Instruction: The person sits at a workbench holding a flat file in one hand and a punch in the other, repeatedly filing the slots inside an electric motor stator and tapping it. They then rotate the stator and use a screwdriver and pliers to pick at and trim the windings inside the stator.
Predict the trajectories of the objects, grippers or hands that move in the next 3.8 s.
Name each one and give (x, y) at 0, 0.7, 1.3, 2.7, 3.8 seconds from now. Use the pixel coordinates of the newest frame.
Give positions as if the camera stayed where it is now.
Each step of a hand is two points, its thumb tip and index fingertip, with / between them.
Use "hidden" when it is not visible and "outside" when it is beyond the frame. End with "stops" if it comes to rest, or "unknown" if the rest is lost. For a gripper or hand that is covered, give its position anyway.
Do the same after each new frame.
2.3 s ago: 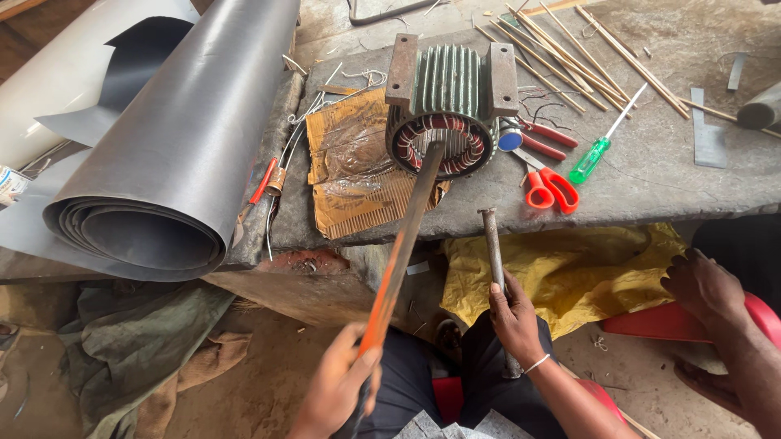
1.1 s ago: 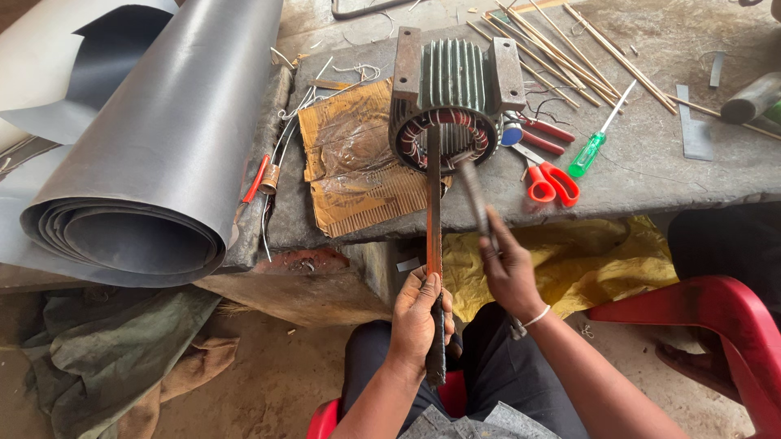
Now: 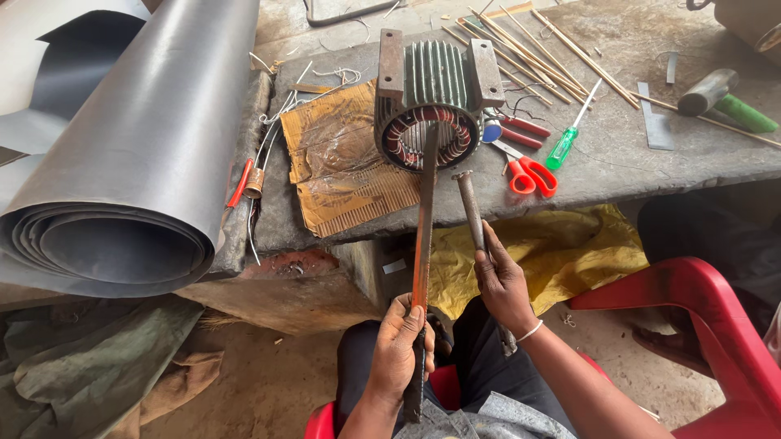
flat orange file with black taped handle: (422, 262) (417, 262) (440, 267) (419, 232) (441, 260)
steel punch with flat head: (484, 259) (484, 217) (494, 228) (464, 248) (518, 260)
left hand: (416, 306)/(428, 300) (407, 295)/(425, 289) (434, 310)/(444, 303) (413, 253)/(424, 252) (439, 295)/(448, 292)
right hand: (476, 256)/(484, 223) (477, 226)/(484, 192) (487, 232)/(500, 197) (457, 245)/(458, 211) (511, 266)/(524, 226)

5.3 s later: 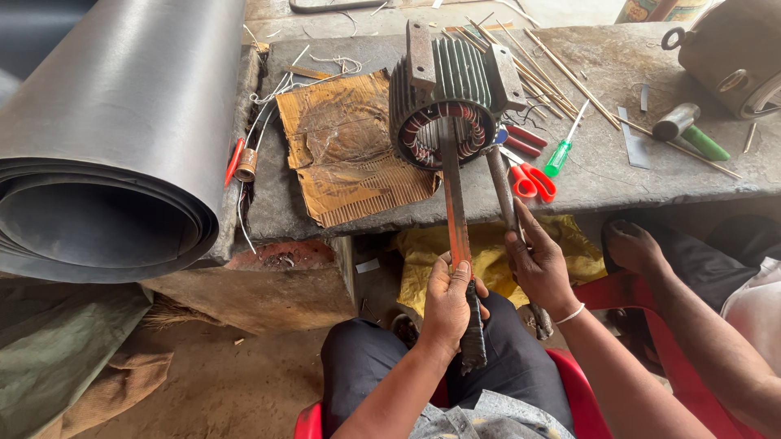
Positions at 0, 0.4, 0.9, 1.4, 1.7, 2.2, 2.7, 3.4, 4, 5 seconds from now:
flat orange file with black taped handle: (459, 241) (455, 240) (455, 239) (457, 238) (454, 234) (456, 228) (457, 243) (467, 251) (454, 261) (467, 234)
steel punch with flat head: (516, 232) (522, 232) (526, 224) (523, 218) (518, 211) (535, 186) (504, 215) (539, 203) (534, 198) (545, 208)
left hand: (463, 262)/(470, 256) (457, 261)/(467, 254) (455, 257)/(467, 252) (455, 255)/(468, 252) (450, 251)/(463, 249) (454, 242)/(463, 241) (454, 268)/(468, 269) (465, 282)/(481, 279) (447, 288)/(464, 291) (467, 253)/(480, 259)
right hand: (507, 238)/(515, 203) (512, 232)/(519, 195) (518, 227)/(526, 191) (515, 222)/(525, 186) (510, 217)/(512, 179) (522, 194)/(536, 159) (500, 218)/(492, 185) (531, 205)/(538, 168) (527, 203)/(536, 162) (535, 211)/(541, 173)

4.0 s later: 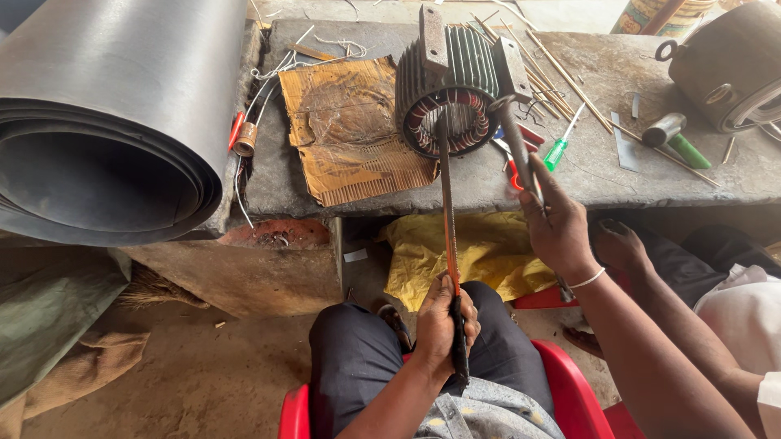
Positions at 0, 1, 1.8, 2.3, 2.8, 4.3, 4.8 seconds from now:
flat orange file with black taped handle: (451, 250) (465, 224) (465, 219) (466, 213) (468, 222) (466, 250) (461, 235)
steel punch with flat head: (533, 193) (542, 204) (517, 205) (525, 192) (539, 182) (541, 201) (514, 204)
left hand: (443, 276)/(459, 280) (464, 243)/(476, 249) (461, 235)/(475, 239) (464, 227)/(475, 232) (464, 244)/(475, 249) (461, 275)/(476, 292) (455, 258)/(470, 263)
right hand: (526, 197)/(537, 158) (533, 205)/(541, 169) (509, 211)/(511, 178) (518, 201)/(521, 164) (520, 190)/(519, 150) (528, 197)/(535, 157) (507, 204)/(505, 169)

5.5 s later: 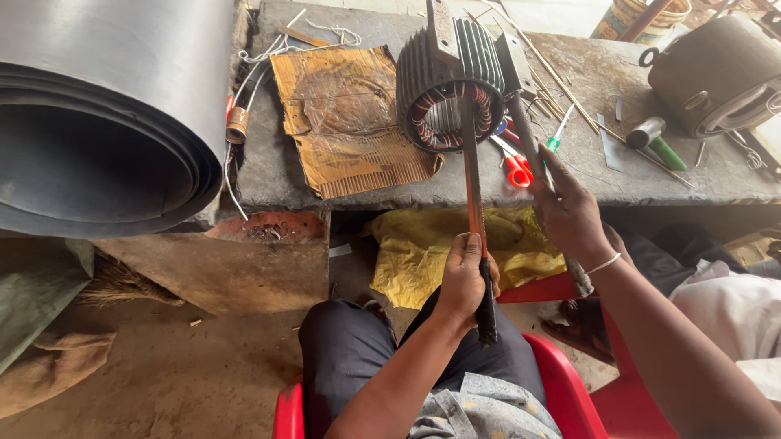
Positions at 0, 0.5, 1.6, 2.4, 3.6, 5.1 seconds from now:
flat orange file with black taped handle: (476, 217) (469, 214) (474, 225) (472, 243) (468, 234) (480, 207)
steel punch with flat head: (545, 189) (544, 185) (521, 190) (519, 184) (534, 172) (558, 167)
left hand: (473, 236)/(485, 246) (468, 233)/(481, 241) (468, 242)/(483, 258) (469, 265)/(482, 282) (464, 259)/(479, 276) (482, 220)/(493, 235)
right hand: (535, 188)/(541, 150) (535, 186)/(543, 146) (513, 187)/(506, 152) (514, 194)/(510, 157) (522, 182)/(521, 145) (546, 172)/(551, 130)

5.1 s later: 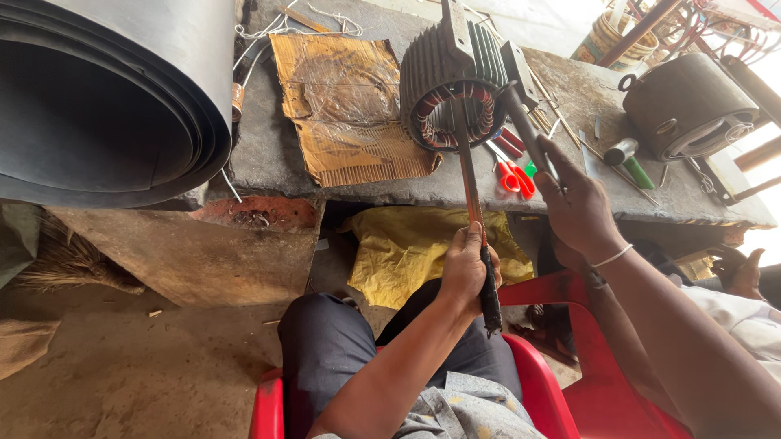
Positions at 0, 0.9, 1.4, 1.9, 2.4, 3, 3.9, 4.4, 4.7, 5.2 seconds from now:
flat orange file with black taped handle: (473, 210) (472, 225) (471, 240) (466, 218) (462, 207) (481, 216) (475, 210) (469, 216) (472, 231) (464, 237)
steel punch with flat head: (550, 177) (550, 161) (549, 163) (555, 152) (516, 193) (566, 170) (558, 145) (552, 123) (527, 167) (526, 155)
left hand: (475, 223)/(484, 238) (470, 238)/(479, 252) (467, 253)/(478, 273) (465, 224)/(473, 236) (461, 215)/(470, 220) (489, 232)/(494, 245) (475, 216)/(486, 231) (461, 219)/(477, 233) (465, 239)/(481, 255) (456, 250)/(475, 267)
right hand: (540, 181)/(546, 142) (539, 172)/(545, 134) (539, 173)/(544, 137) (541, 166)/(548, 125) (514, 194)/(506, 162) (558, 176)/(559, 136) (551, 163)/(556, 122) (543, 141)/(546, 95) (518, 176)/(501, 139) (517, 170)/(502, 134)

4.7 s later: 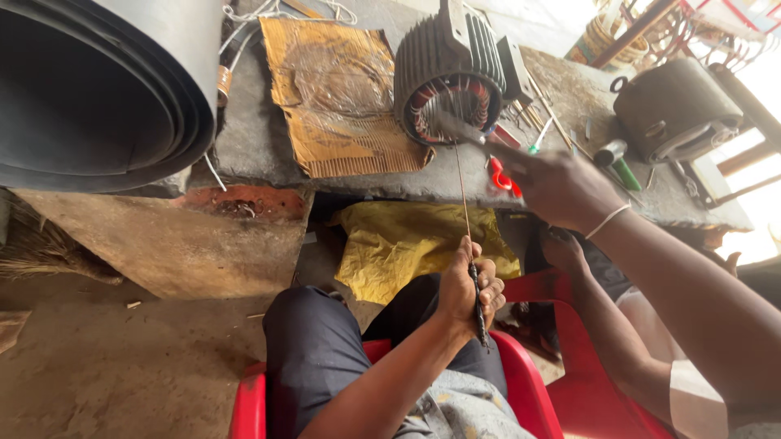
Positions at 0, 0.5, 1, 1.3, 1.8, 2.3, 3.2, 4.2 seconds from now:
flat orange file with black taped handle: (467, 228) (459, 234) (457, 241) (465, 251) (457, 215) (457, 210) (480, 211) (481, 211)
steel punch with flat head: (525, 165) (524, 153) (528, 136) (534, 132) (523, 161) (538, 153) (545, 165) (541, 155)
left hand: (460, 236)/(476, 252) (450, 247)/(469, 264) (450, 261)/(466, 279) (459, 262)/(472, 280) (446, 220)/(465, 237) (447, 225)/(468, 241) (482, 227)/(493, 242) (479, 221)/(495, 236)
right hand: (516, 173)/(499, 135) (515, 167)/(500, 130) (516, 150)/(508, 106) (525, 149)/(522, 98) (517, 173)/(502, 139) (530, 164)/(520, 125) (540, 166)/(531, 128) (535, 165)/(518, 136)

